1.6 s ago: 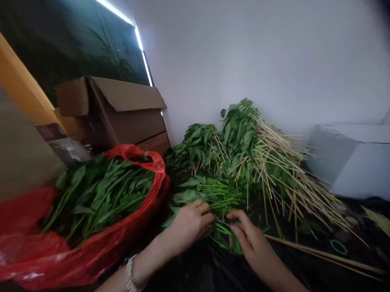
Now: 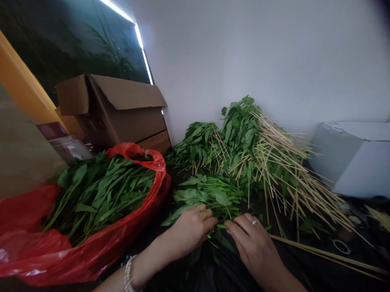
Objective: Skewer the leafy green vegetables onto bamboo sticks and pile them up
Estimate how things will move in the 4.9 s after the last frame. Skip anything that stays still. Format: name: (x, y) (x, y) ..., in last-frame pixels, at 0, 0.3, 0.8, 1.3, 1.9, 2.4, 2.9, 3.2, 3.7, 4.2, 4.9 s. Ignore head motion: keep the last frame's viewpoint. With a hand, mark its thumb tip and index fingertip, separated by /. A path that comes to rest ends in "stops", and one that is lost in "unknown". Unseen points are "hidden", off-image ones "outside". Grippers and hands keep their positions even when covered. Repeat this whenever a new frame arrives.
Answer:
leafy green stem: (216, 227) (215, 226) (190, 219) hidden hidden hidden hidden hidden hidden hidden hidden
leafy green stem: hidden hidden hidden (222, 231) (221, 228) (181, 214) hidden hidden hidden hidden hidden
leafy green stem: hidden hidden hidden hidden hidden hidden (220, 239) (191, 198) hidden hidden hidden
short leafy green sprig: hidden hidden hidden hidden hidden hidden hidden hidden (258, 236) (258, 236) (254, 224)
left hand: (215, 228)/(217, 226) (210, 229)/(210, 229) (193, 197)/(196, 203) (218, 233)/(218, 235) (211, 228)/(215, 230) (182, 188)/(186, 197) (223, 233)/(226, 233) (197, 182)/(197, 182) (230, 233)/(229, 192) (219, 253)/(228, 230) (221, 240)/(231, 242)
right hand: (234, 230)/(224, 224) (231, 232)/(223, 225) (235, 232)/(224, 223) (233, 232)/(227, 225) (231, 231)/(227, 227) (238, 228)/(231, 227) (235, 233)/(229, 238) (240, 221)/(242, 232) (258, 208)/(255, 212) (268, 224)/(270, 232) (260, 218)/(262, 224)

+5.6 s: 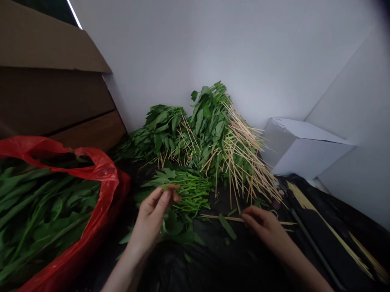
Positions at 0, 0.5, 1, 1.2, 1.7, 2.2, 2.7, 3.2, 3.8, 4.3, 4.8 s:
bamboo skewer: hidden hidden hidden hidden hidden (255, 218) (244, 213) (212, 201) (212, 195) (206, 200) (205, 202)
short leafy green sprig: (227, 226) (237, 212) (232, 208) (231, 216) (191, 211) (157, 205) hidden hidden hidden hidden hidden
leafy green stem: hidden hidden hidden hidden hidden hidden hidden (179, 198) (169, 181) (176, 189) (176, 191)
left hand: (172, 191)/(179, 188) (181, 217)/(188, 207) (187, 234)/(197, 231) (207, 236)/(209, 218) (180, 211)/(175, 210) (148, 204)/(140, 207) (179, 223)/(182, 216) (190, 205)/(195, 205) (168, 172)/(170, 170) (177, 182)/(180, 181) (177, 185)/(180, 182)
right hand: (238, 215)/(239, 222) (243, 213)/(241, 214) (230, 213)/(227, 216) (226, 222)/(221, 220) (231, 227)/(227, 227) (238, 219)/(233, 221) (245, 216)/(235, 215) (217, 206)/(211, 201) (221, 206)/(215, 195) (218, 210)/(210, 197) (218, 211)/(208, 201)

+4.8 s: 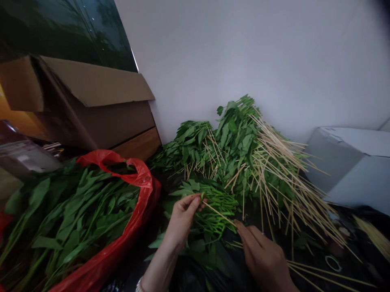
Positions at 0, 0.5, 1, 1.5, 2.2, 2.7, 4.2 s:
leafy green stem: (200, 204) (202, 207) (207, 210) (219, 210) (222, 208) hidden hidden
leafy green stem: hidden hidden hidden hidden (179, 206) (197, 211) (196, 212)
left hand: (202, 198)/(204, 195) (201, 200)/(204, 200) (206, 203)/(208, 206) (199, 202)/(205, 202) (170, 194)/(171, 191) (195, 205)/(197, 202) (193, 206)/(194, 202)
right hand: (246, 237)/(235, 222) (243, 237)/(232, 224) (240, 240)/(231, 227) (242, 232)/(233, 223) (246, 230)/(238, 221) (241, 240)/(229, 226) (239, 241)/(228, 229)

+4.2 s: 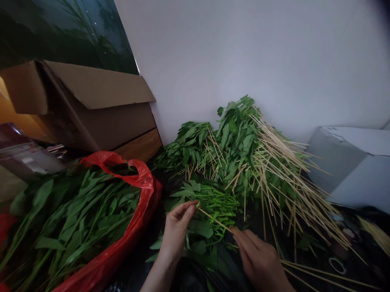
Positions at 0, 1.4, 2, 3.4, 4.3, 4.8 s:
bamboo skewer: (225, 227) hidden (232, 222) (230, 226) (226, 242) (230, 227)
leafy green stem: (197, 213) hidden (215, 215) hidden hidden hidden
leafy green stem: hidden (211, 216) (198, 199) (208, 208) (205, 234) (212, 217)
leafy green stem: hidden hidden hidden hidden (222, 212) (203, 195)
left hand: (194, 207)/(195, 202) (219, 220)/(224, 219) (196, 197)/(199, 193) (207, 205)/(208, 206) (226, 221)/(227, 217) (203, 194)/(205, 191)

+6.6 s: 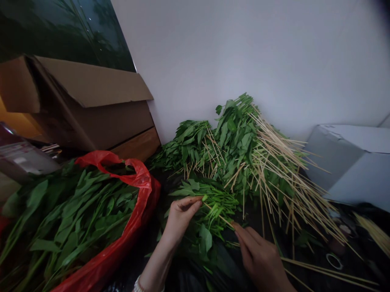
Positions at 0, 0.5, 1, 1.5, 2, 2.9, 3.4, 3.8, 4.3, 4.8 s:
leafy green stem: (203, 200) (203, 204) (212, 206) (212, 206) hidden hidden hidden hidden hidden hidden
leafy green stem: hidden hidden hidden (208, 224) (180, 205) (205, 209) (202, 205) stops
left hand: (204, 203)/(204, 199) (205, 205)/(205, 204) (203, 206)/(203, 203) (214, 235)/(219, 231) (179, 203)/(185, 198) (205, 205)/(205, 202) (201, 202)/(203, 198) (200, 202)/(202, 199) (200, 204)/(200, 201) (200, 204)/(199, 200)

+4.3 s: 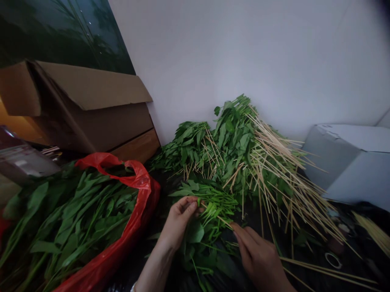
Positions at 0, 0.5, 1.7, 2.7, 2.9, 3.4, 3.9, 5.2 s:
bamboo skewer: (228, 225) (227, 225) (227, 227) (226, 233) (226, 236) (225, 235) (226, 232) (227, 226)
leafy green stem: (199, 205) (199, 205) (201, 209) (199, 221) (199, 224) (199, 222) (201, 218) hidden
leafy green stem: hidden hidden hidden hidden hidden (210, 197) (203, 192) (201, 207)
left hand: (199, 204)/(199, 202) (199, 205)/(198, 201) (200, 206)/(201, 206) (194, 191)/(199, 191) (215, 204)/(216, 198) (212, 203)/(214, 196) (202, 195)/(204, 192) (202, 205)/(202, 202)
right hand: (241, 239)/(229, 224) (240, 239)/(229, 224) (239, 239)/(228, 227) (235, 243)/(227, 234) (234, 244)/(228, 237) (235, 244)/(227, 236) (236, 241)/(228, 232) (238, 238)/(228, 226)

